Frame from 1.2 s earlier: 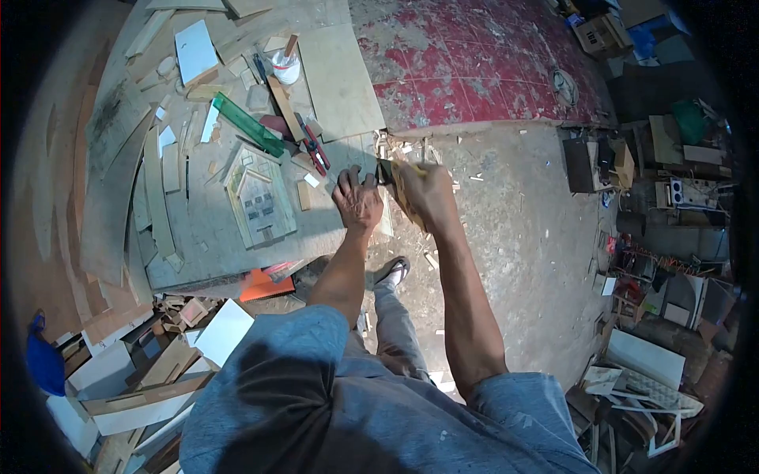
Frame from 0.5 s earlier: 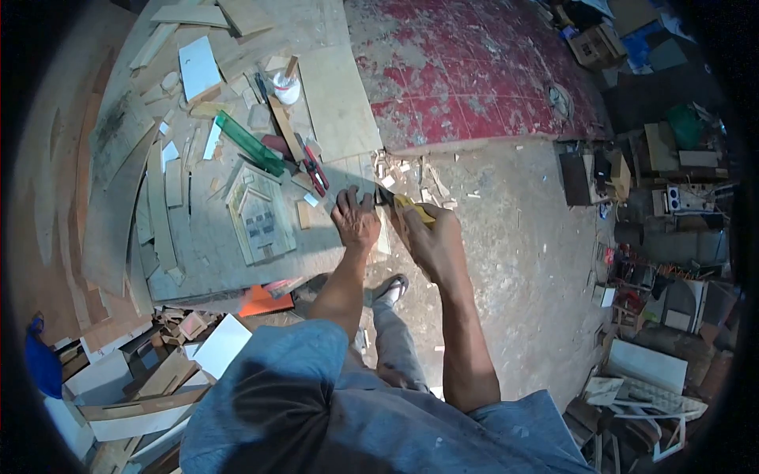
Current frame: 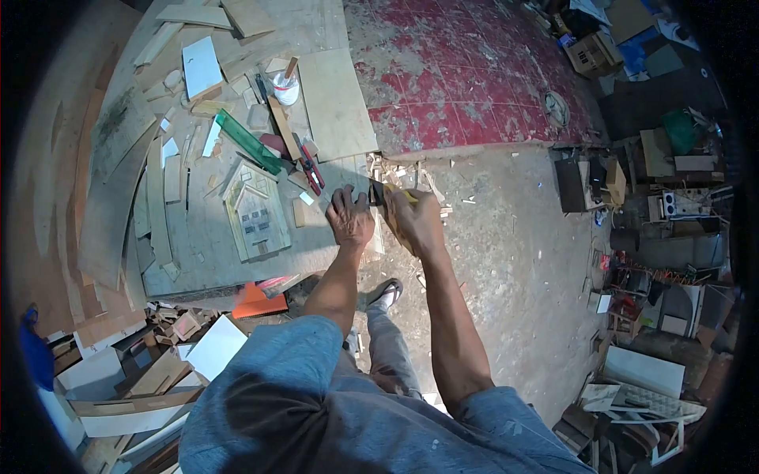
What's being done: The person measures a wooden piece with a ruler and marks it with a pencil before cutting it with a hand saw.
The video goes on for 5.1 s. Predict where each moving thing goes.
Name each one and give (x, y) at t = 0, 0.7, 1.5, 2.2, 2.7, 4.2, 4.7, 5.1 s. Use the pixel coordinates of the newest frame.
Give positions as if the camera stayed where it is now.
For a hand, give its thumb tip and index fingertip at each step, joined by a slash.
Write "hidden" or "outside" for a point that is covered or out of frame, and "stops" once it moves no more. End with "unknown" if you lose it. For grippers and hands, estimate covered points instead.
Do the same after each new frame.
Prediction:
hand saw with yellow handle: (387, 197) (396, 215) (386, 204) (399, 213) (389, 201) (398, 214) (383, 202) (388, 206)
right hand: (399, 196)/(400, 208) (403, 217)/(404, 220) (397, 213)/(398, 214) (410, 219)/(411, 219) (393, 182)/(397, 202) (405, 198)/(404, 221) (395, 193)/(398, 207) (397, 193)/(400, 212)

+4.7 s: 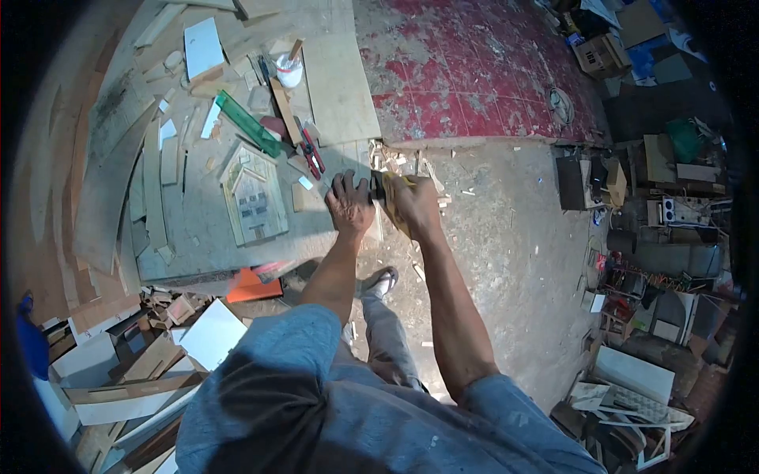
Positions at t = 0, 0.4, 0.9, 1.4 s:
hand saw with yellow handle: (385, 190) (391, 193) (399, 206) (393, 199)
right hand: (398, 181)/(400, 195) (401, 181)/(403, 201) (411, 194)/(410, 211) (405, 195)/(408, 210)

